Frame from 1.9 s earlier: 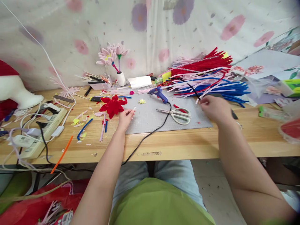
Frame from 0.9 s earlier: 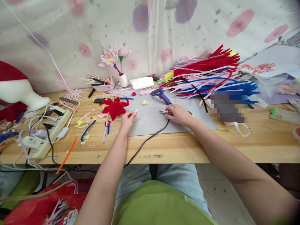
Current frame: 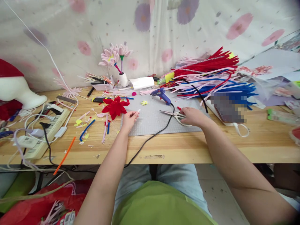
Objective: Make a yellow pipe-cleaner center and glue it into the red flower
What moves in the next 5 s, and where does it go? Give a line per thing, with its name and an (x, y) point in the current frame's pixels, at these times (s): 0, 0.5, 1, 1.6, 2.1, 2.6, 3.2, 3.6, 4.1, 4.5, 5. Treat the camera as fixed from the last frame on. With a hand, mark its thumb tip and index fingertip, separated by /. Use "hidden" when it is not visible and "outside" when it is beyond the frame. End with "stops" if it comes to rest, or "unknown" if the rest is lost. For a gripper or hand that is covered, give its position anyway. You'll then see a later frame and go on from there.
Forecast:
white-handled scissors: (175, 115) (163, 105) (154, 115) stops
left hand: (140, 112)/(139, 114) (138, 111)/(138, 112) (136, 109)/(136, 111) (135, 110)/(136, 111) (133, 111)/(135, 112) (133, 111)/(134, 113) (132, 112)/(134, 112) (133, 111)/(135, 112) (133, 111)/(135, 111) (135, 111)/(137, 112) (135, 109)/(135, 110)
right hand: (183, 119)/(181, 115) (160, 110)/(162, 110) (151, 108)/(152, 123) stops

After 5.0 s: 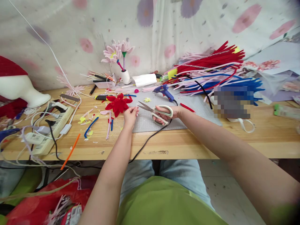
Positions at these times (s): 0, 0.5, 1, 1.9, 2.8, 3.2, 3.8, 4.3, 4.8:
white-handled scissors: (155, 112) (155, 111) (158, 106) (154, 112) (156, 104) (155, 105) (154, 109) stops
left hand: (138, 106)/(138, 108) (138, 106)/(138, 107) (138, 107)/(138, 109) (136, 108)/(137, 109) (136, 107)/(137, 107) (132, 104)/(133, 104) (133, 100)/(134, 99) (139, 100)/(139, 100) (140, 101)/(140, 101)
right hand: (155, 106)/(155, 120) (154, 104)/(154, 119) (156, 100)/(156, 111) (151, 106)/(154, 119) (153, 100)/(155, 108) (153, 104)/(155, 111) (156, 116)/(159, 108) (156, 112)/(156, 105) (158, 112)/(159, 108)

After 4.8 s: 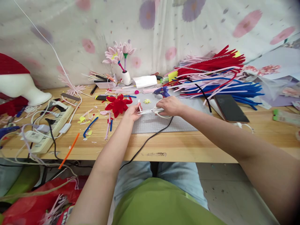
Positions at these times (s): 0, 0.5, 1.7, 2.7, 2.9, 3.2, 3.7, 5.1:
white-handled scissors: (155, 111) (160, 108) (154, 100) (157, 99) stops
small pale pink pipe-cleaner piece: (140, 106) (139, 106) (145, 114) (145, 110) (146, 109) (146, 109) (147, 111) (150, 111)
left hand: (140, 103)/(140, 102) (140, 104)/(140, 104) (146, 110)/(149, 111) (147, 107)/(146, 108) (146, 106)/(144, 107) (145, 105)/(145, 105) (146, 109)/(146, 111) (152, 108)/(153, 110)
right hand: (157, 114)/(159, 109) (156, 110)/(161, 109) (145, 107)/(149, 104) (147, 105)/(152, 103) (146, 105)/(151, 105) (147, 106)/(151, 105) (148, 110)/(153, 105) (146, 105)/(152, 105)

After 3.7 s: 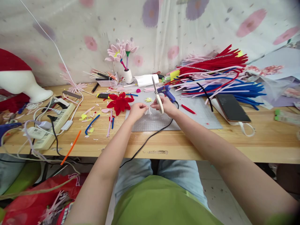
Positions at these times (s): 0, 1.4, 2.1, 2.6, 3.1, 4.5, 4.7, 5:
white-handled scissors: (157, 97) (158, 98) (160, 97) (158, 109) (156, 109) (179, 106) (198, 111) (193, 104)
small pale pink pipe-cleaner piece: (149, 109) (151, 109) (149, 107) (138, 104) stops
left hand: (148, 108)/(147, 109) (154, 106)/(154, 108) (151, 109)/(150, 111) (139, 106)/(141, 108) (141, 106)/(142, 108) (140, 107)/(141, 110) (138, 107)/(140, 109) (137, 108)/(139, 109)
right hand: (150, 108)/(155, 103) (148, 103)/(154, 103) (151, 103)/(157, 103) (156, 102)/(157, 117) (154, 102)/(155, 118) (179, 114)/(180, 113) (196, 114)/(196, 114) (193, 107)/(196, 103)

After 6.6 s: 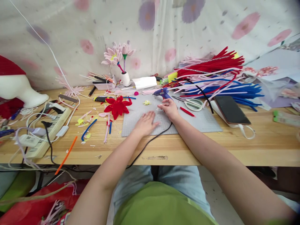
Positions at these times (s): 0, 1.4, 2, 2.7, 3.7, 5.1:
left hand: (159, 122)/(154, 114) (148, 120)/(150, 116) (147, 119)/(151, 115) (146, 116)/(148, 114) (137, 103)/(135, 103) (79, 123)/(78, 121)
right hand: (156, 104)/(163, 102) (152, 107)/(156, 103) stops

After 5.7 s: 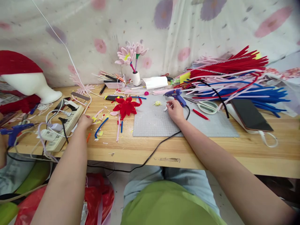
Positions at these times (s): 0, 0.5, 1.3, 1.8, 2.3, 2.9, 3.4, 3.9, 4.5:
white-handled scissors: (203, 106) (203, 106) (203, 106) (203, 106) (203, 106) (203, 106) (210, 109) (208, 116) (175, 117)
small yellow square piece: (93, 119) (88, 115) (153, 115) (154, 114) (154, 112) (152, 112) (151, 111) stops
left hand: (93, 121)/(91, 119) (88, 115)/(86, 113) (153, 114)/(151, 112) (154, 113)/(151, 112) (156, 113)/(153, 110) (153, 111)/(149, 111) (150, 109)/(149, 110) (149, 109)/(147, 109) (149, 108)/(145, 106)
right hand: (168, 105)/(167, 104) (169, 105)/(168, 103) (155, 115)/(156, 109) (155, 114)/(157, 108) (155, 112)/(157, 107) (194, 107)/(194, 107) (210, 109)/(213, 108) (198, 113)/(203, 112) (167, 119)/(171, 118)

